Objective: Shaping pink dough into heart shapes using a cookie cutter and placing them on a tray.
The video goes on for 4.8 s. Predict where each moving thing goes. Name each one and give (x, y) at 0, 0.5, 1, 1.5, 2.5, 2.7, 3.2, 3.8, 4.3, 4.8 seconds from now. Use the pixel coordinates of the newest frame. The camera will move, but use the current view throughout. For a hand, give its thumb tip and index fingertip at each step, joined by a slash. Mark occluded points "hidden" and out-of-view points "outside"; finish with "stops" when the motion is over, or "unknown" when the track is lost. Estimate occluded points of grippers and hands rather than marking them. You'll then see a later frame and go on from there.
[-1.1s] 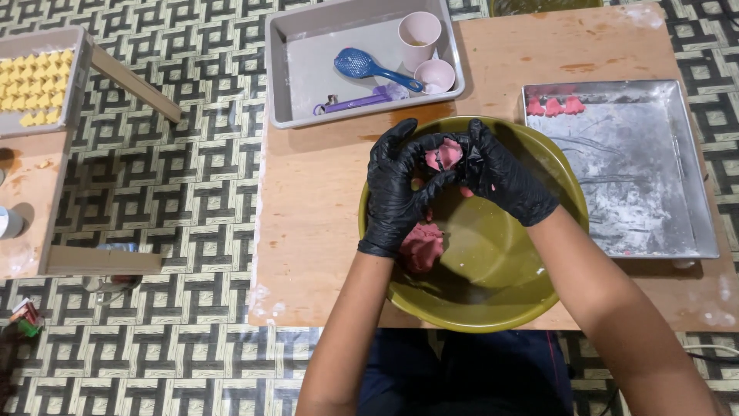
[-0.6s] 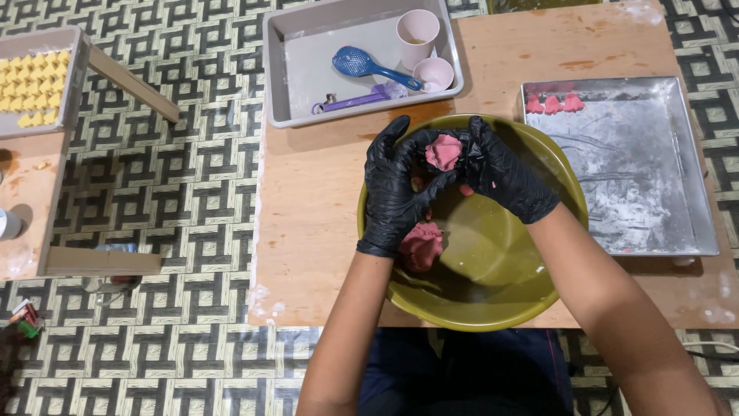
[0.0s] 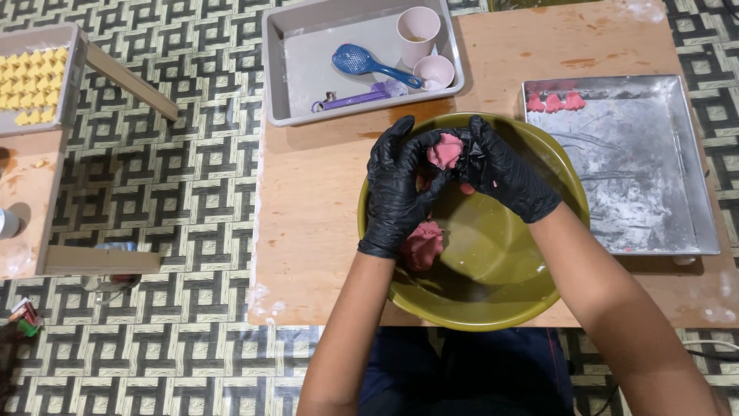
left hand: (449, 173)/(435, 134) (447, 171)/(434, 135) (450, 166)/(444, 139) (441, 166)/(437, 145) (435, 162)/(435, 143) (442, 166)/(438, 143) (440, 168)/(433, 136) (444, 176)/(434, 140) stops
right hand: (471, 115)/(438, 145) (471, 119)/(446, 151) (463, 110)/(437, 150) (463, 118)/(441, 149) (463, 124)/(429, 137) (464, 137)/(443, 141) (442, 165)/(432, 148) (434, 163)/(429, 153) (442, 151)/(426, 139) (447, 141)/(438, 142)

